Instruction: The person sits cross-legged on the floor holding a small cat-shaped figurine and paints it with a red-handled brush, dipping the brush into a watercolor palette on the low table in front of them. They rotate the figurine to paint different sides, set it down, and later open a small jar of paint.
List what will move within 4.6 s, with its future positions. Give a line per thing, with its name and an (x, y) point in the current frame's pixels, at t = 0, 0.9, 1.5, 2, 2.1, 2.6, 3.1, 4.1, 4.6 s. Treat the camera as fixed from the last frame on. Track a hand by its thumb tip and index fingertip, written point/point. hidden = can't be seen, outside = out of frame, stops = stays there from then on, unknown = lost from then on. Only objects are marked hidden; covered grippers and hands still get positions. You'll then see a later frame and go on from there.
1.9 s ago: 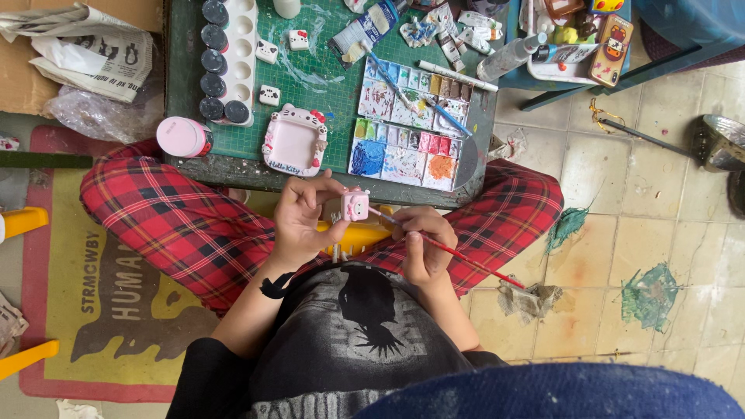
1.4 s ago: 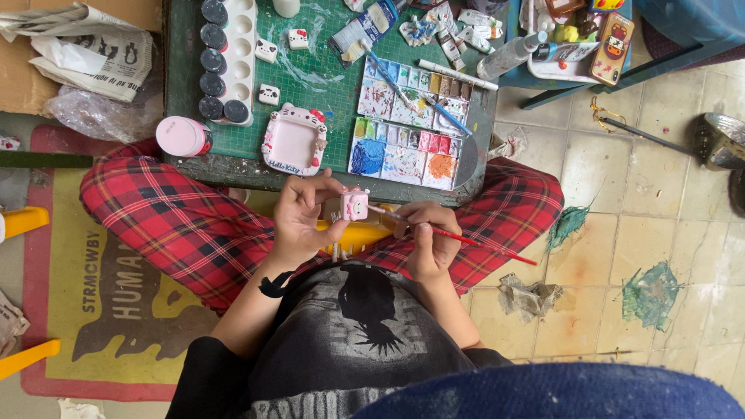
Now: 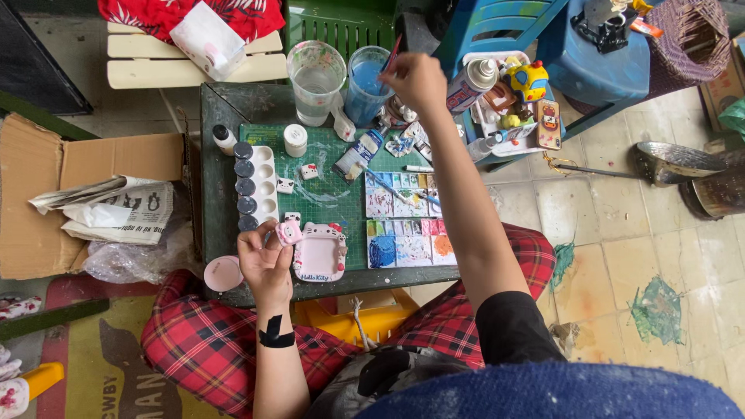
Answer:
small pink cat figurine: (289, 232) (308, 238) (330, 248) (363, 272) stops
red-handled paintbrush: (391, 61) (466, 254) (463, 255) (453, 286) (459, 283) (456, 274) (459, 299) (458, 289) (449, 287)
left hand: (289, 239)/(257, 235) (307, 248)/(275, 239) (330, 259)/(298, 246) (356, 285)/(328, 266) stops
right hand: (355, 56)/(375, 60) (460, 241)/(465, 240) (454, 246)/(456, 242) (434, 280)/(438, 276) (438, 281)/(440, 277) (436, 270)/(438, 265) (424, 288)/(424, 287) (426, 281)/(427, 279) (420, 283)/(422, 281)

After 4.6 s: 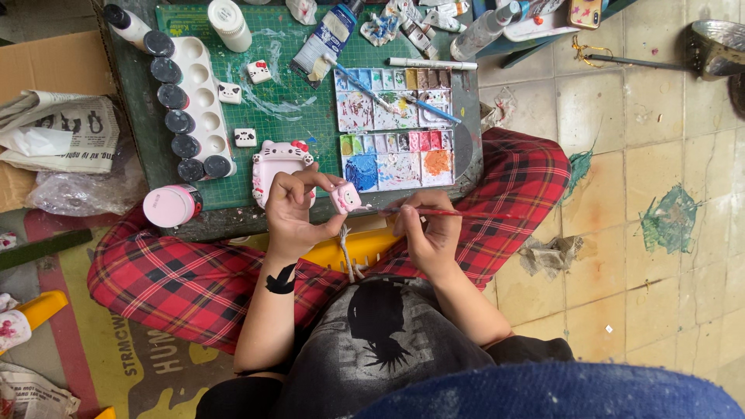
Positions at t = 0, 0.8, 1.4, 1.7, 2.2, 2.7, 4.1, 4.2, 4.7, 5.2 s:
small pink cat figurine: (346, 198) (318, 167) (334, 161) (335, 162) (324, 162) (316, 163) (330, 166) stops
red-handled paintbrush: (442, 212) (505, 31) (393, 192) (393, 196) (523, 23) (515, 38) (420, 192) (425, 184) (425, 179) (419, 185)
clear spray bottle: (482, 31) (507, 16) (379, 194) (376, 200) (494, 20) (492, 32) stops
left hand: (343, 215)/(303, 196) (322, 175)/(280, 162) (338, 172)/(296, 165) (340, 174)/(298, 166) (329, 167)/(287, 157) (319, 169)/(277, 160) (330, 178)/(296, 170) stops
right hand: (408, 207)/(411, 205) outside (370, 206)/(383, 193) (368, 215)/(383, 198) outside outside (383, 177)/(385, 176) (398, 172)/(395, 171) (392, 163)/(390, 165) (385, 167)/(382, 169)

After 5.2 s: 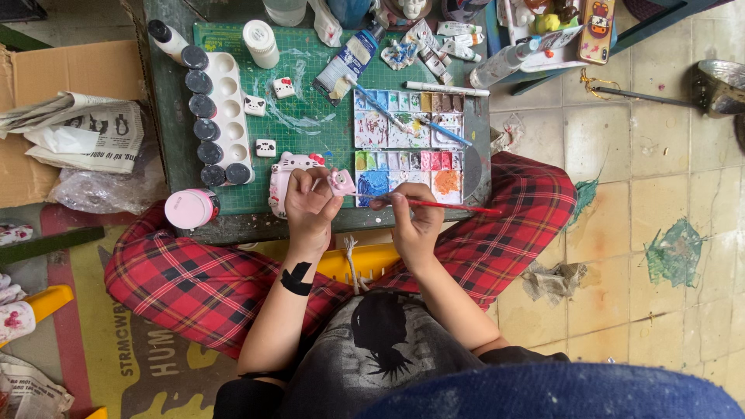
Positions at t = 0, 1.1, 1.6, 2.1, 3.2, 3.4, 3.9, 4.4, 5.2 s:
small pink cat figurine: (341, 183) (345, 185) (352, 190) (356, 191) (354, 193) (354, 193) (353, 193) (353, 193) (356, 205)
red-handled paintbrush: (428, 204) (438, 195) (436, 202) (442, 214) (435, 235) (428, 244) (431, 241) (428, 242) (456, 216)
left hand: (343, 191)/(309, 183) (353, 196)/(313, 189) (353, 202)/(317, 202) (356, 202)/(322, 208) (351, 204)/(319, 210) (353, 205)/(320, 211) (353, 204)/(319, 210) (353, 205)/(321, 209) (351, 219)/(317, 206)
right hand: (396, 184)/(393, 186) (412, 180)/(407, 183) (407, 191)/(403, 195) (418, 203)/(414, 201) (399, 212)/(395, 213) (391, 219)/(390, 218) (395, 217)/(395, 218) (392, 217)/(393, 218) (418, 207)/(414, 207)

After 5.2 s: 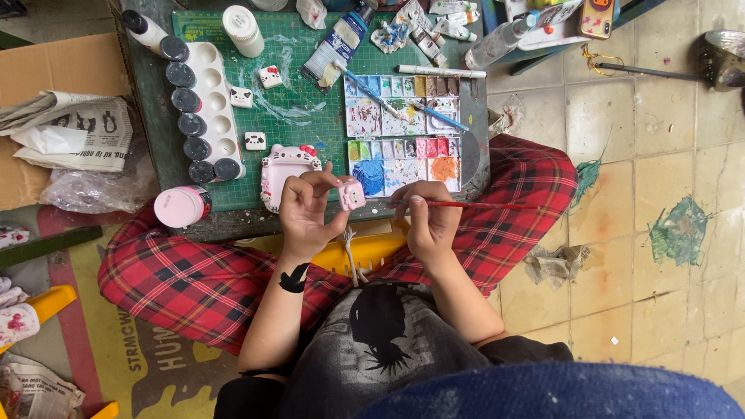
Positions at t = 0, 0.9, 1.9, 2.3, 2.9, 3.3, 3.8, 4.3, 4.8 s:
small pink cat figurine: (352, 196) (358, 197) (361, 194) (363, 193) (365, 194) (364, 192) (367, 196) (375, 204) (376, 206)
red-handled paintbrush: (454, 204) (457, 171) (456, 192) (447, 194) (450, 201) (447, 191) (466, 137) (445, 140) (453, 130)
left hand: (348, 210)/(312, 199) (353, 212)/(318, 201) (357, 208)/(323, 202) (359, 206)/(325, 204) (362, 205)/(330, 205) (361, 204)/(330, 205) (367, 209)/(342, 219) (371, 222)/(359, 229) (373, 225)/(356, 236)
right hand: (415, 196)/(411, 196) (418, 164)/(410, 169) (410, 181)/(405, 186) (389, 186)/(392, 187) (394, 190)/(395, 190) (390, 186)/(392, 186) (438, 139)/(431, 151) (408, 154)/(404, 168) (413, 141)/(411, 155)

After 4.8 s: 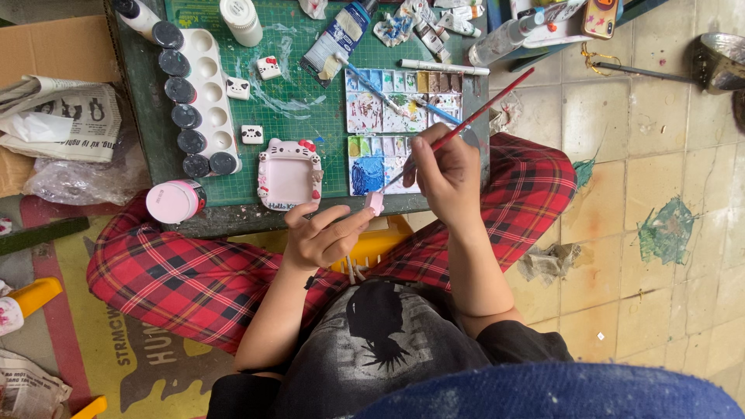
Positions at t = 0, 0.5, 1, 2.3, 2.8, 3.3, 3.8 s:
small pink cat figurine: (375, 204) (363, 198) (341, 189) (348, 189) (340, 184) (346, 187) (341, 182)
red-handled paintbrush: (456, 129) (505, 131) (458, 193) (456, 196) (451, 216) (457, 203) (454, 204)
left hand: (371, 223)/(354, 233) (363, 209)/(334, 220) (338, 201)/(301, 198) (346, 207)/(309, 196) (341, 203)/(303, 195) (342, 203)/(306, 198) (337, 200)/(303, 195)
right hand: (415, 139)/(412, 153) (471, 124)/(464, 128) (419, 188)/(424, 184) (422, 192)/(427, 190) (406, 204)/(410, 202) (419, 191)/(424, 187) (415, 197)/(419, 194)

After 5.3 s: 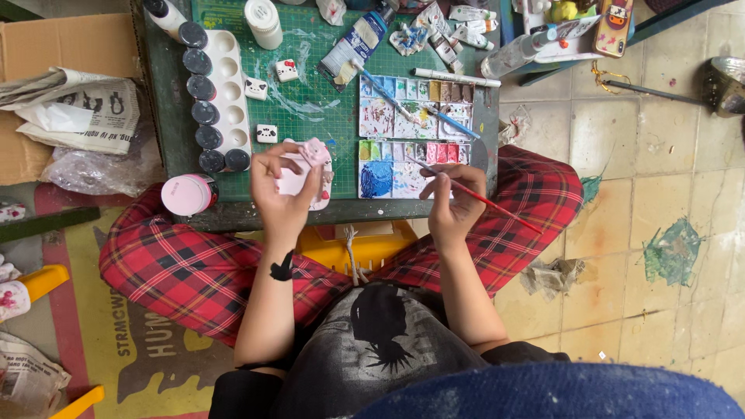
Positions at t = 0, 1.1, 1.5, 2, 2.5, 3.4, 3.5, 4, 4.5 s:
small pink cat figurine: (314, 152) (317, 104) stops
red-handled paintbrush: (473, 194) (446, 171) (451, 180) (464, 175) (473, 171) (387, 119) (385, 112) (393, 105) (386, 101)
left hand: (316, 166)/(286, 169) (281, 148)/(283, 133) (324, 130)/(297, 111) (288, 152)/(279, 146) (268, 166)/(257, 158) (302, 135)/(296, 125) (303, 136)/(298, 128) (305, 141)/(300, 133) (308, 141)/(301, 133)
right hand: (442, 173)/(449, 171) (419, 156)/(415, 150) (425, 163)/(425, 158) (436, 161)/(440, 158) (463, 154)/(458, 155) (365, 102)/(369, 105) (361, 94)/(364, 99) (370, 85)/(371, 88) (356, 82)/(360, 87)

